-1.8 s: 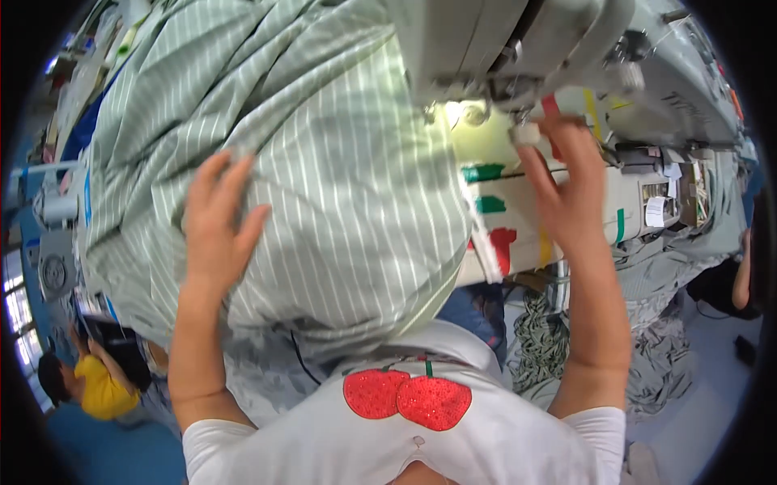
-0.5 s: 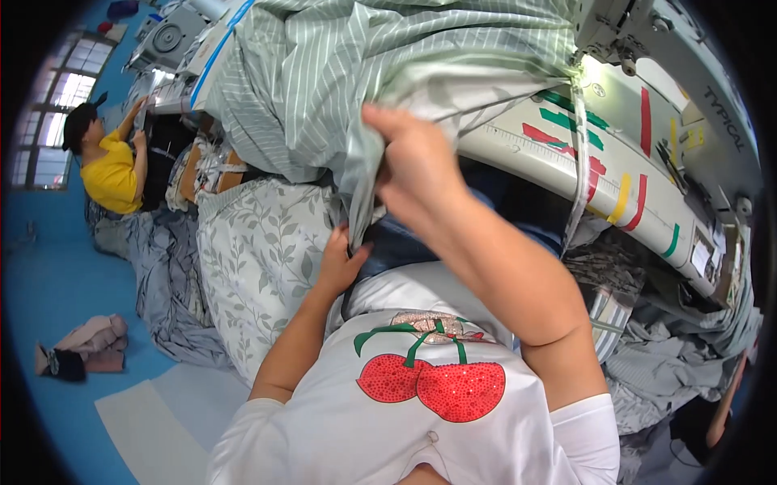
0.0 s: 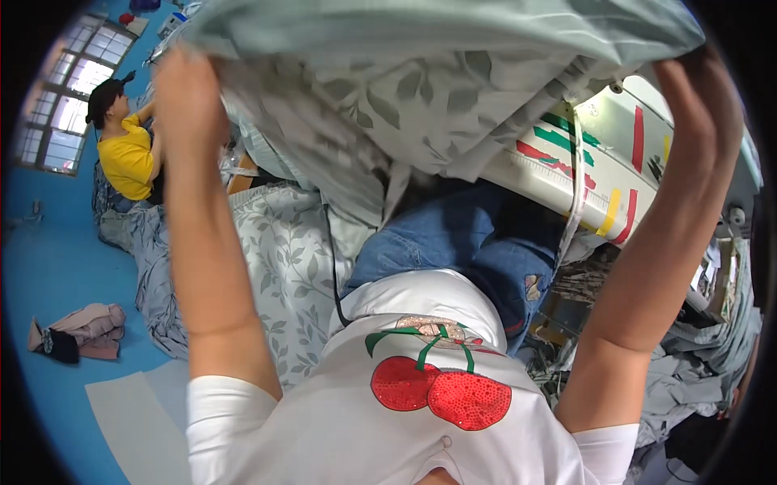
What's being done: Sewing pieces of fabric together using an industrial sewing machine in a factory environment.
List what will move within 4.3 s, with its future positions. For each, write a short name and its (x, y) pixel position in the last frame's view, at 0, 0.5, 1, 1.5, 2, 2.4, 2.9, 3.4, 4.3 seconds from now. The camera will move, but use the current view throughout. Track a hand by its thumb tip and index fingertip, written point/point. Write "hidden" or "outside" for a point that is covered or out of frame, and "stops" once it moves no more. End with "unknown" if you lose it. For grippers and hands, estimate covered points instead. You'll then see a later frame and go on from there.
green striped fabric: (401, 30) (465, 119) (484, 132) (375, 138) (435, 101) (447, 94) (454, 99) (440, 93) (434, 53)
cream floral fabric: (425, 103) hidden hidden hidden hidden (530, 193) (531, 208) (510, 201) (502, 152)
left hand: (216, 55)/(220, 38) outside (357, 173)/(379, 179) (139, 158)/(145, 147) (381, 126)/(363, 98) (379, 44)/(363, 34) (411, 126)/(418, 91) (460, 222)/(461, 204) (465, 230)/(501, 210)
right hand: (686, 36)/(657, 9) (421, 131)/(450, 83) (635, 215)/(630, 176) (533, 296)/(530, 283) (541, 249)/(555, 241) (459, 277)/(461, 270) (507, 239)/(507, 234) (484, 226)/(483, 224) (482, 262)/(475, 253)

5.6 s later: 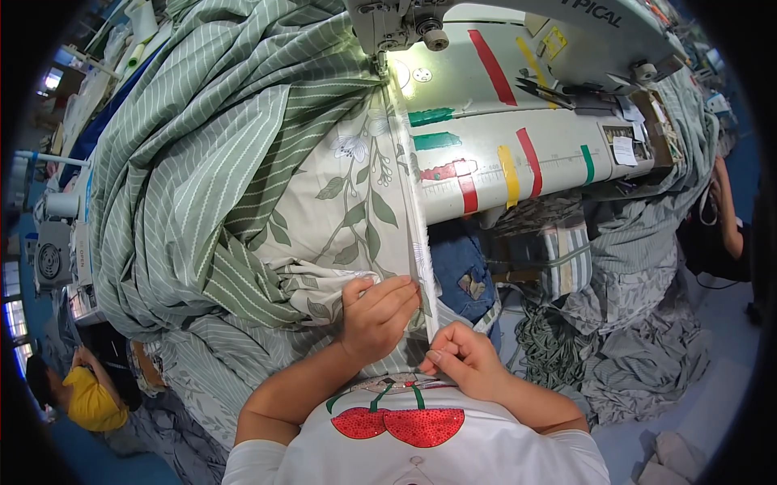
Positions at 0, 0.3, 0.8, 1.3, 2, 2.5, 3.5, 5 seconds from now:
green striped fabric: (206, 164) (206, 164) (206, 164) (206, 164) (219, 157) (265, 187) (317, 176) (301, 136)
cream floral fabric: (346, 212) (347, 210) (347, 210) (347, 209) (359, 223) hidden hidden hidden
long narrow piping strip: (416, 224) (415, 221) (416, 220) (411, 192) (414, 190) hidden hidden hidden
left hand: (399, 312)/(415, 298) (403, 312)/(415, 301) (409, 314)/(420, 306) (402, 324)/(418, 296) (242, 294)/(248, 255) (427, 334)/(420, 335) (364, 63)/(362, 49) (308, 76)/(309, 39)
right hand: (434, 357)/(436, 353) (428, 353)/(429, 350) (455, 316)/(458, 302) (429, 282)/(419, 269) (435, 282)/(418, 271) (438, 290)/(438, 280) (443, 293)/(436, 285) (445, 187)/(438, 171)

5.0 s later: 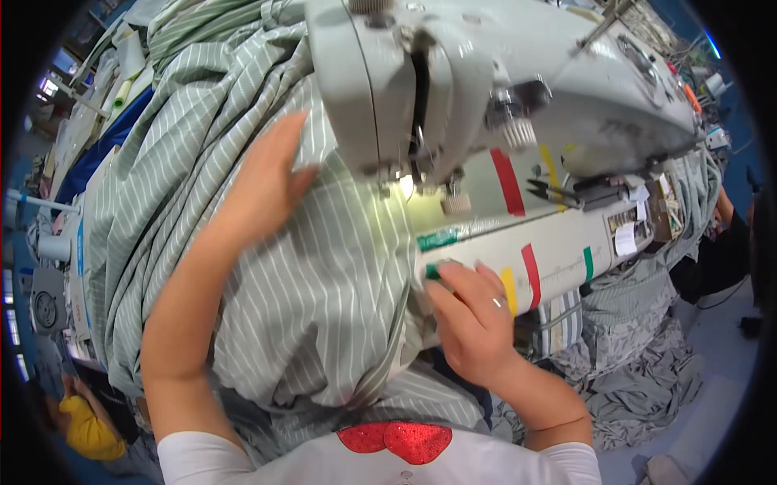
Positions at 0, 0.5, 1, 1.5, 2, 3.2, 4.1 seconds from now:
green striped fabric: (297, 242) (264, 267) (255, 263) (246, 290) (224, 269) (211, 283) (211, 283)
cream floral fabric: hidden (394, 332) (389, 348) (388, 353) (347, 361) (341, 346) (345, 350)
long narrow piping strip: hidden (447, 323) (447, 323) (447, 323) (447, 323) (416, 366) (415, 362)
left hand: (301, 174)/(301, 126) (201, 318)/(173, 295) (207, 314)/(183, 284) (349, 413)/(343, 386) (229, 401)/(212, 372) (405, 421)/(412, 413) (405, 421)/(415, 414)
right hand: (445, 315)/(440, 302) (373, 388)/(364, 364) (393, 429)/(385, 413) (396, 430)/(387, 425) (401, 445)/(389, 442) (422, 444)/(418, 441) (441, 397)/(436, 391)

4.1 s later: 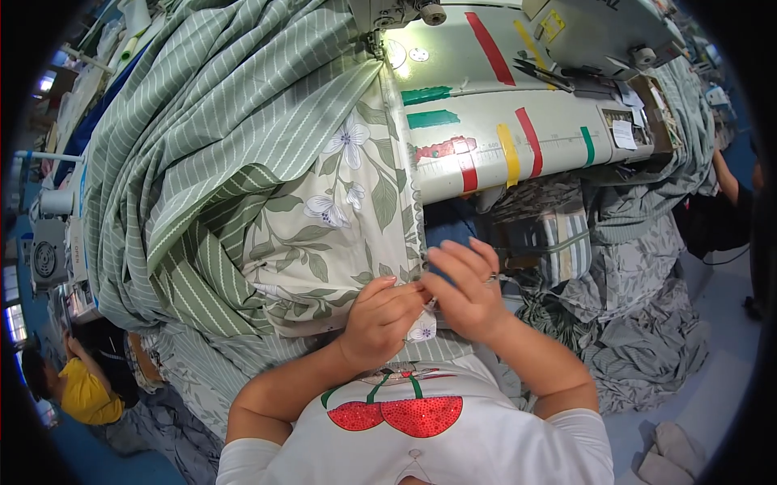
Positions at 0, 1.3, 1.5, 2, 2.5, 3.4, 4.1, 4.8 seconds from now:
green striped fabric: (212, 139) (254, 185) (253, 185) (306, 182) (325, 167) (311, 117) (245, 168) (199, 189)
cream floral fabric: (340, 224) hidden hidden hidden hidden (415, 175) (388, 223) (376, 260)
long narrow piping strip: (413, 206) hidden hidden hidden hidden hidden (452, 183) (452, 183)
left hand: (407, 319)/(417, 308) (430, 335)/(426, 333) (436, 343)/(430, 339) (287, 149)/(266, 106) (367, 39)/(370, 29) outside (225, 301)/(187, 288) (56, 256)/(55, 268)
right hand: (447, 281)/(440, 269) (442, 294)/(440, 283) (443, 294)/(444, 290) (441, 286)/(435, 285) (449, 296)/(444, 293) (417, 140)/(403, 126) (393, 275)/(400, 253) (412, 341)/(395, 316)

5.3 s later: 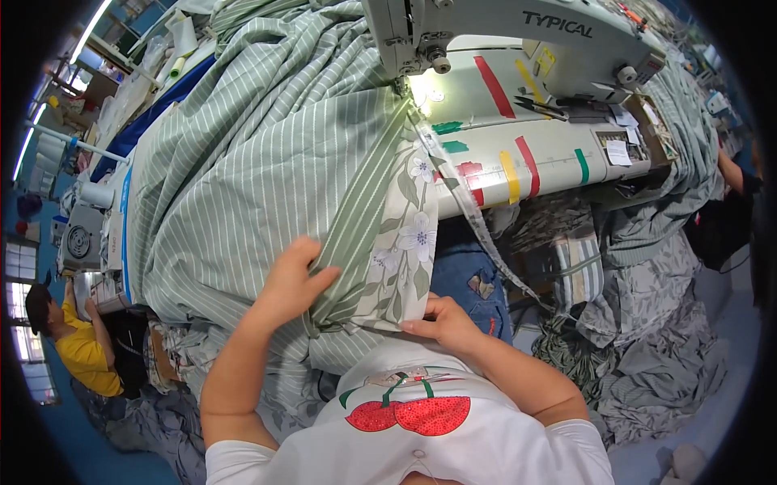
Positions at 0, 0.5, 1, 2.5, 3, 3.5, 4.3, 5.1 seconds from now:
green striped fabric: (267, 182) (279, 140) (240, 182) (240, 182) (247, 169) (307, 210) (343, 232) (358, 145)
cream floral fabric: (403, 242) (366, 251) (373, 235) (369, 233) (367, 237) hidden hidden hidden
long narrow piping strip: (467, 206) (467, 206) (458, 215) (431, 217) (429, 213) (439, 221) (552, 298) (545, 241)
left hand: (326, 281)/(323, 254) (270, 237)/(268, 171) (409, 314)/(419, 296) (420, 327)/(423, 301) (266, 259)/(266, 238) (437, 354)/(427, 349) (363, 172)/(346, 136) (385, 57)/(382, 53)
right hand: (405, 327)/(400, 316) (420, 339)/(404, 331) (470, 264)/(475, 241) (441, 297)/(431, 288) (444, 299)/(434, 287) (455, 299)/(450, 293) (459, 302)/(453, 299) (464, 263)/(461, 260)

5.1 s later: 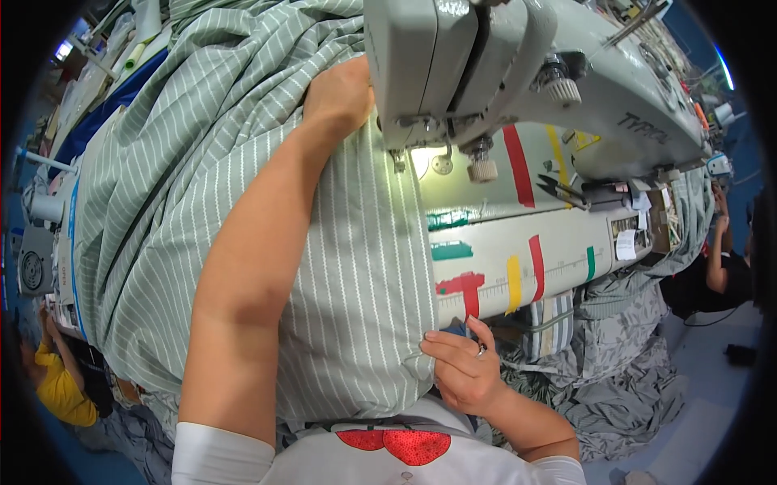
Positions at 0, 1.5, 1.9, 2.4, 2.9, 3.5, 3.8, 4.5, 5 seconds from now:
green striped fabric: (328, 230) (238, 224) (236, 211) (245, 263) (208, 251) (202, 229) (216, 164) (200, 281) (200, 281)
cream floral fabric: hidden (377, 324) (379, 369) (370, 347) (349, 361) (334, 342) (311, 332) (355, 311) (360, 304)
long narrow piping strip: (534, 369) (479, 362) (479, 362) (479, 362) (479, 362) (479, 362) (479, 362) (473, 331) (447, 406)
left hand: (378, 83)/(374, 75) (120, 295)/(127, 303) (89, 174)/(87, 167) (204, 267)/(175, 229) (238, 377)/(237, 368) (158, 312)/(168, 302) (107, 174)/(113, 137) (393, 384)/(398, 372) (403, 381)/(415, 368)
right hand: (442, 371)/(440, 371) (365, 364)/(363, 370) (412, 414)/(400, 403) (384, 413)/(377, 406) (387, 424)/(382, 420) (376, 401)/(367, 383) (390, 426)/(381, 413) (459, 343)/(482, 316) (455, 413)/(459, 404)

